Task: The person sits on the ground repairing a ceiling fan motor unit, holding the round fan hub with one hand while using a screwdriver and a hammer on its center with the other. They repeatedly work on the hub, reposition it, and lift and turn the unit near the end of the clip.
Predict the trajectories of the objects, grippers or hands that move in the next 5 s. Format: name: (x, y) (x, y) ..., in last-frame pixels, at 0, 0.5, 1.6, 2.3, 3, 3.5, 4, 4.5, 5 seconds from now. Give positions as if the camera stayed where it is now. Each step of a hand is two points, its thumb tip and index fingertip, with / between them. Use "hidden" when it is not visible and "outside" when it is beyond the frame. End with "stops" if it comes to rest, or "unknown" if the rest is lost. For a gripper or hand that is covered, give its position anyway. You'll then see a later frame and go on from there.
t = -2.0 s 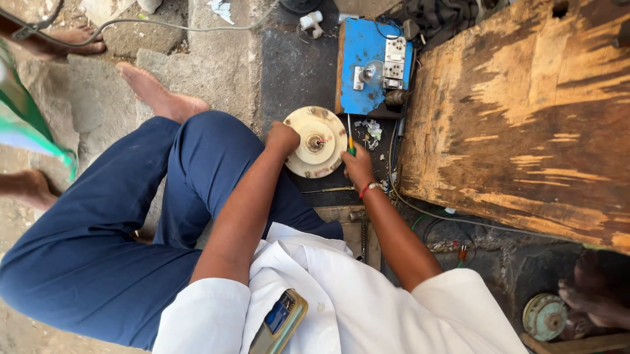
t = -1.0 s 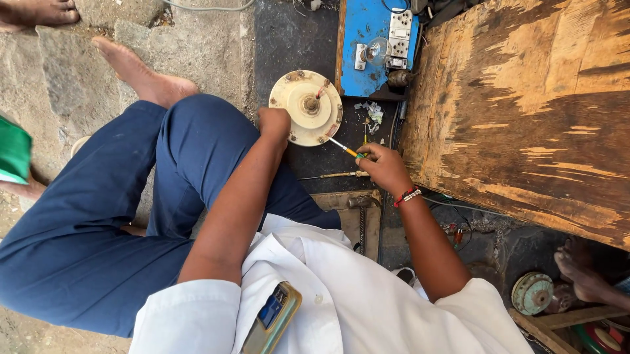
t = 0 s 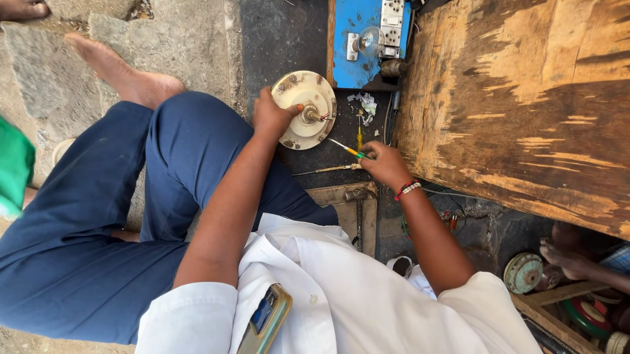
green-handled screwdriver: (354, 152) (350, 151) (346, 150) (350, 147) (345, 152) (340, 146) (346, 148) stops
left hand: (302, 109)/(269, 88) (301, 110)/(268, 89) (300, 110)/(268, 91) (302, 115)/(269, 93) (307, 119)/(276, 102) (308, 117)/(278, 101) (303, 114)/(273, 102) stops
right hand: (361, 160)/(362, 150) (354, 160)/(355, 149) (352, 160)/(351, 149) (352, 148)/(355, 155) (346, 153)/(357, 156) (350, 158)/(347, 153) (348, 154)/(358, 151) (349, 146)/(361, 142) (353, 149)/(360, 145)

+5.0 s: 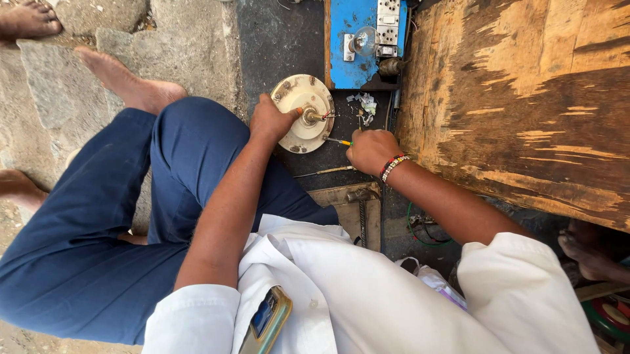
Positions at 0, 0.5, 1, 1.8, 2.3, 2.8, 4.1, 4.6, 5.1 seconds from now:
cream round ceiling fan motor hub: (301, 113) (303, 113) (305, 112) (310, 103) (305, 96) (300, 89) (297, 104) stops
green-handled screwdriver: (348, 144) (349, 145) (353, 142) (362, 136) hidden hidden (350, 145) (330, 142) (330, 142)
left hand: (300, 112)/(270, 102) (302, 112)/(272, 102) (304, 111)/(272, 100) (310, 95)/(278, 82) (296, 79)/(275, 67) (305, 83)/(277, 69) (296, 103)/(266, 94) stops
right hand: (354, 148)/(361, 145) (354, 151)/(361, 147) (363, 148)/(363, 143) (369, 145)/(367, 121) unknown

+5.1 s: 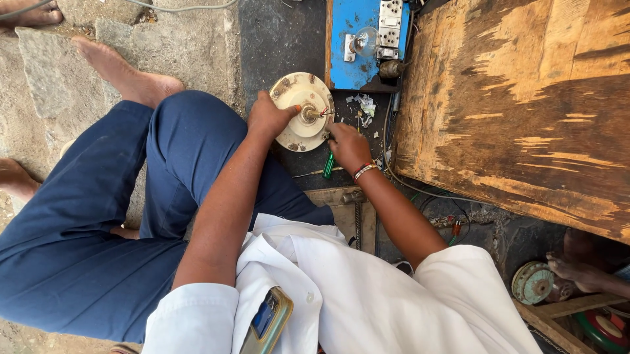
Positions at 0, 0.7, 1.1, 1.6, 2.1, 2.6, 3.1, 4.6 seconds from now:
left hand: (301, 109)/(270, 99) (300, 108)/(271, 96) (297, 111)/(268, 99) (291, 111)/(265, 100) (287, 110)/(266, 98) (289, 111)/(266, 96) (294, 110)/(270, 95) (300, 106)/(272, 90)
right hand: (327, 139)/(327, 129) (348, 128)/(348, 124) (371, 139)/(375, 137) (390, 184)/(393, 181) (400, 191)/(400, 188) (364, 176)/(367, 170) (362, 150)/(363, 144) (311, 68)/(309, 67)

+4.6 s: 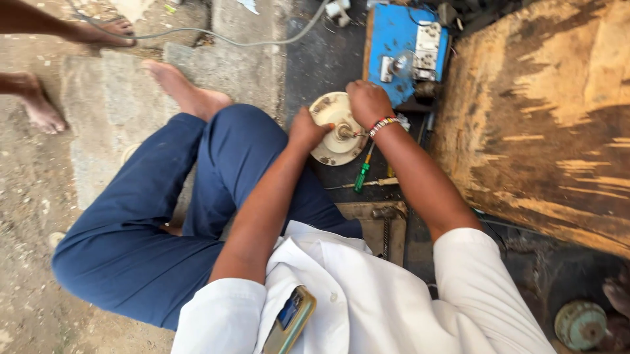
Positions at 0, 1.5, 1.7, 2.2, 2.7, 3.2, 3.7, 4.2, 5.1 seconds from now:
left hand: (337, 125)/(312, 108) (335, 125)/(310, 107) (333, 127)/(311, 112) (329, 129)/(307, 116) (328, 127)/(309, 111) (316, 108)/(315, 104) stops
right hand: (350, 90)/(349, 89) (357, 93)/(360, 87) (381, 119)/(386, 115) (380, 198)/(381, 193) (379, 128)/(379, 121) (340, 134)/(342, 129) (312, 136)/(316, 139) (318, 136)/(316, 136) (310, 139)/(314, 140)

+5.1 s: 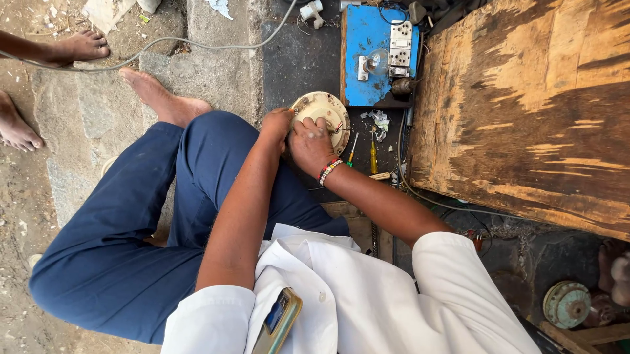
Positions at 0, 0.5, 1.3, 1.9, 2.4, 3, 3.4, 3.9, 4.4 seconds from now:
left hand: (294, 107)/(297, 105) (292, 108)/(296, 106) (293, 106)/(296, 105) (291, 114)/(290, 107) (289, 115)/(285, 109) (289, 112)/(284, 110) (288, 110)/(282, 110) (288, 108)/(280, 107) (288, 108)/(271, 106)
right hand: (291, 140)/(295, 141) (293, 143)/(290, 139) (302, 148)/(302, 143) (364, 196)/(365, 192) (359, 149)/(360, 141) (344, 121)/(342, 123) (347, 119)/(346, 127) (338, 121)/(338, 120) (336, 113)/(338, 116)

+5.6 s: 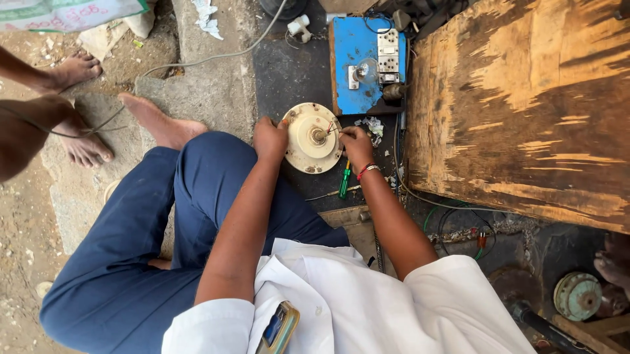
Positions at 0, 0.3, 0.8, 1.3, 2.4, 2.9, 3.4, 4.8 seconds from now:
cream round ceiling fan motor hub: (312, 138) (311, 137) (312, 138) (312, 141) (317, 139) (328, 142) (326, 148) (322, 143)
left hand: (285, 122)/(275, 127) (284, 121)/(273, 125) (287, 122)/(275, 127) (290, 121)/(278, 129) (292, 122)/(292, 121) (291, 106)/(299, 119) (291, 109)/(312, 124) (300, 119)/(278, 97)
right hand: (339, 127)/(340, 126) (337, 126)/(338, 129) (336, 124)/(337, 130) (337, 119)/(339, 131) (322, 131)/(330, 140) (343, 136)/(344, 139) (347, 137)/(343, 146) (326, 134)/(336, 146)

